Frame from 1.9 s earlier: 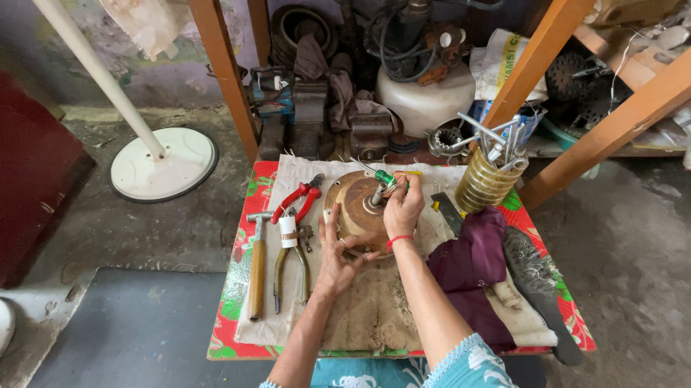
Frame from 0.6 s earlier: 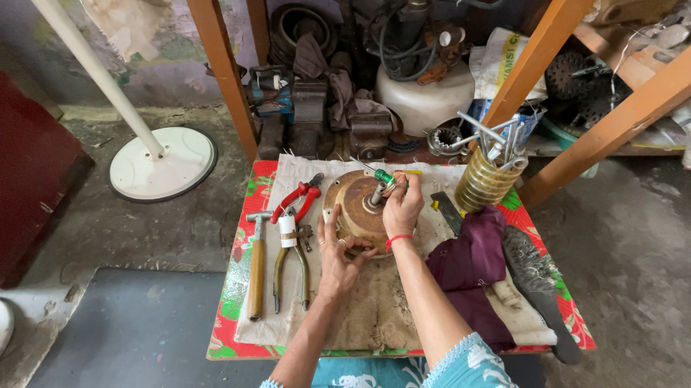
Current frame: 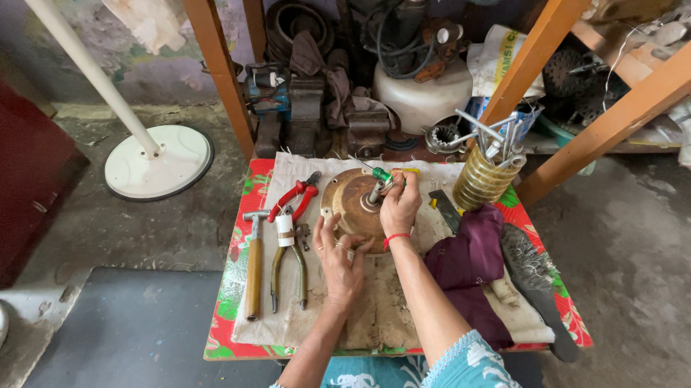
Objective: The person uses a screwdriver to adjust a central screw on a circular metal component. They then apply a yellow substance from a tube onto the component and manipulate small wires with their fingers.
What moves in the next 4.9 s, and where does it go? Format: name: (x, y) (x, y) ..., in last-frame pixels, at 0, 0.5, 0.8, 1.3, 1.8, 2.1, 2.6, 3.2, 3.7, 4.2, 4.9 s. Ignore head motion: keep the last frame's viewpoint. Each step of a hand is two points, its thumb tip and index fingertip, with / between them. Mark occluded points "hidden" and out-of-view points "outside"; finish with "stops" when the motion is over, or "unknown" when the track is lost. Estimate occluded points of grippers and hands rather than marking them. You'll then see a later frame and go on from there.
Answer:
green-handled screwdriver: (380, 174) (380, 174) (380, 173) (380, 173) (377, 174) (437, 192) (409, 206) (392, 230) (429, 220) (407, 224) (365, 247)
left hand: (364, 245)/(360, 241) (302, 234)/(302, 229) (306, 242)/(309, 236) (309, 240)/(308, 237) (364, 226)/(334, 199) (372, 226)/(335, 194) (375, 230)/(337, 200) (377, 229)/(336, 199) (378, 228)/(336, 198) (377, 230)/(337, 200) (372, 230)/(336, 199)
right hand: (399, 175)/(395, 176) (400, 175)/(395, 176) (400, 174)/(395, 175) (400, 174)/(395, 175) (398, 171)/(393, 171) (438, 194)/(448, 188) (406, 202)/(411, 201) (388, 237)/(391, 228) (425, 220)/(431, 216) (404, 225)/(410, 224) (358, 251)/(366, 243)

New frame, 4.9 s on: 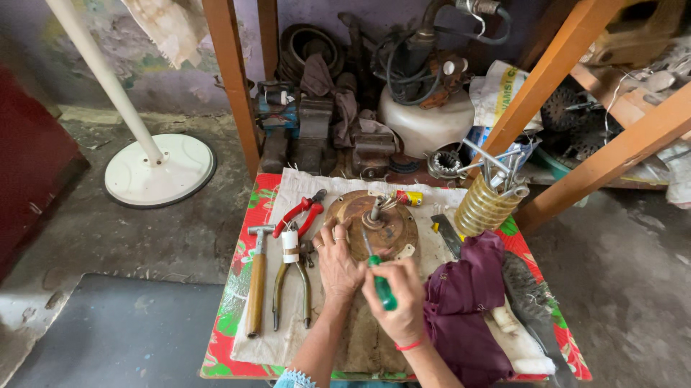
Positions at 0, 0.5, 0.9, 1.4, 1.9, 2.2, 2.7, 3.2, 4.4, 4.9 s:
green-handled screwdriver: (377, 271) (388, 265) (435, 259) (432, 239) (429, 246) (415, 256) (421, 259) (414, 263) (422, 238) (424, 249)
left hand: (380, 252)/(346, 220) (378, 254)/(347, 222) (382, 254)/(349, 218) (396, 265)/(351, 222) (388, 256)/(346, 218) (387, 258)/(348, 217) (388, 257)/(348, 217) (388, 257)/(348, 217) (399, 273)/(367, 225) (396, 272)/(362, 222)
right hand: (370, 274)/(379, 267) (381, 274)/(384, 265) (426, 262)/(433, 256) (426, 236)/(431, 235) (423, 247)/(426, 245) (407, 257)/(413, 256) (413, 264)/(421, 258) (408, 264)/(418, 262) (417, 236)/(423, 235) (418, 250)/(423, 250)

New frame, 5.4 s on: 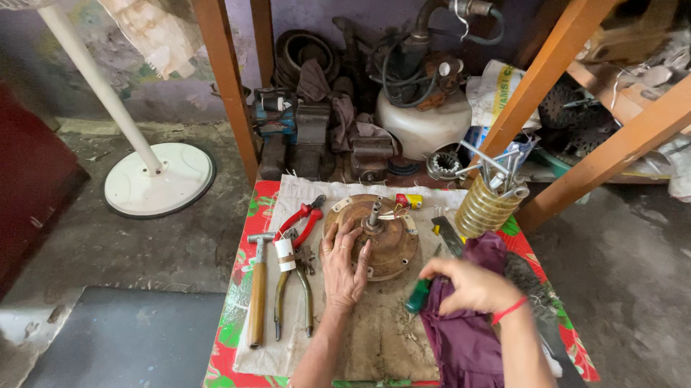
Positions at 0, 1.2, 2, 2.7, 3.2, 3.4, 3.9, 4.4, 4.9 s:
green-handled screwdriver: (422, 286) (382, 295) stops
yellow squeeze bottle with red top: (409, 200) (420, 236) (412, 230) (407, 227) (395, 229) (396, 234) (391, 239) (393, 240) (407, 237)
left hand: (368, 245)/(360, 230) (364, 245)/(361, 231) (362, 244)/(359, 230) (362, 244)/(358, 229) (362, 243)/(358, 230) (362, 244)/(357, 230) (362, 243)/(359, 230) (363, 242)/(359, 229) (367, 249)/(345, 229)
right hand: (442, 301)/(424, 272) (417, 246)/(428, 230) (404, 232)/(420, 220) (399, 229)/(414, 217) (387, 232)/(399, 217) (387, 237)/(400, 222) (386, 244)/(396, 228) (387, 244)/(397, 227) (400, 240)/(412, 227)

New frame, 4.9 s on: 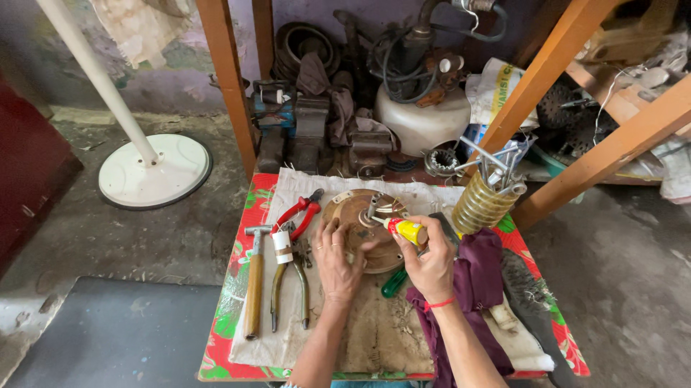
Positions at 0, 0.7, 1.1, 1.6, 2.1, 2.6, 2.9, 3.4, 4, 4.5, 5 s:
yellow squeeze bottle with red top: (406, 230) (436, 212) (436, 218) (418, 218) (402, 220) (393, 223) (394, 225) (405, 223) stops
left hand: (366, 242)/(345, 221) (393, 241)/(343, 221) (365, 236)/(337, 207) (376, 249)/(340, 209) (372, 246)/(333, 213) stops
right hand: (399, 233)/(411, 220) (448, 215)/(450, 211) (447, 213)/(449, 211) (416, 216)/(429, 204) (395, 221)/(411, 208) (384, 226)/(399, 211) (386, 228)/(400, 213) (397, 224)/(413, 213) (400, 226)/(417, 215) (393, 227)/(409, 215) (398, 226)/(414, 214)

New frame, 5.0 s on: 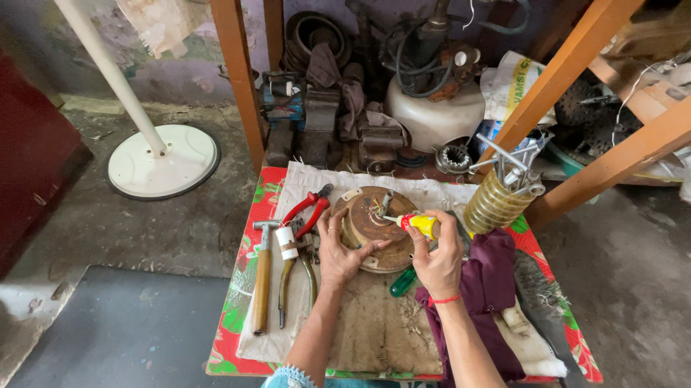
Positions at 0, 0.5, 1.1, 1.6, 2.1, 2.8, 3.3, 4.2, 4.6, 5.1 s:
yellow squeeze bottle with red top: (419, 224) (422, 220) (421, 223) (422, 223) (423, 221) (414, 224) (423, 220) (457, 215) (446, 225) (446, 222)
left hand: (384, 245)/(344, 210) (384, 245)/(344, 210) (382, 243)/(343, 209) (383, 243)/(344, 209) (384, 244)/(345, 210) (382, 243)/(344, 209) (382, 243)/(345, 210) (382, 244)/(347, 209) (366, 227)/(335, 205) (346, 224)/(335, 208)
right hand: (412, 225)/(429, 213) (414, 221)/(434, 211) (414, 224)/(431, 213) (415, 223)/(433, 212) (416, 221)/(433, 212) (407, 224)/(423, 214) (415, 221)/(435, 211) (449, 222)/(461, 204) (433, 230)/(448, 216) (437, 231)/(453, 214)

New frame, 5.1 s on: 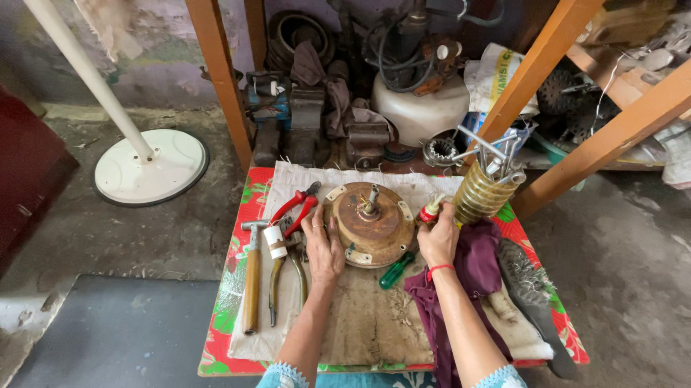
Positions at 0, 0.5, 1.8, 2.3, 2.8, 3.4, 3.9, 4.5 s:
right hand: (423, 222)/(437, 204) (407, 216)/(418, 210) (386, 210)/(396, 197) (381, 219)/(397, 200) (382, 222)/(381, 213) (385, 216)/(382, 206) (385, 207)/(382, 205) (388, 212)/(386, 199)

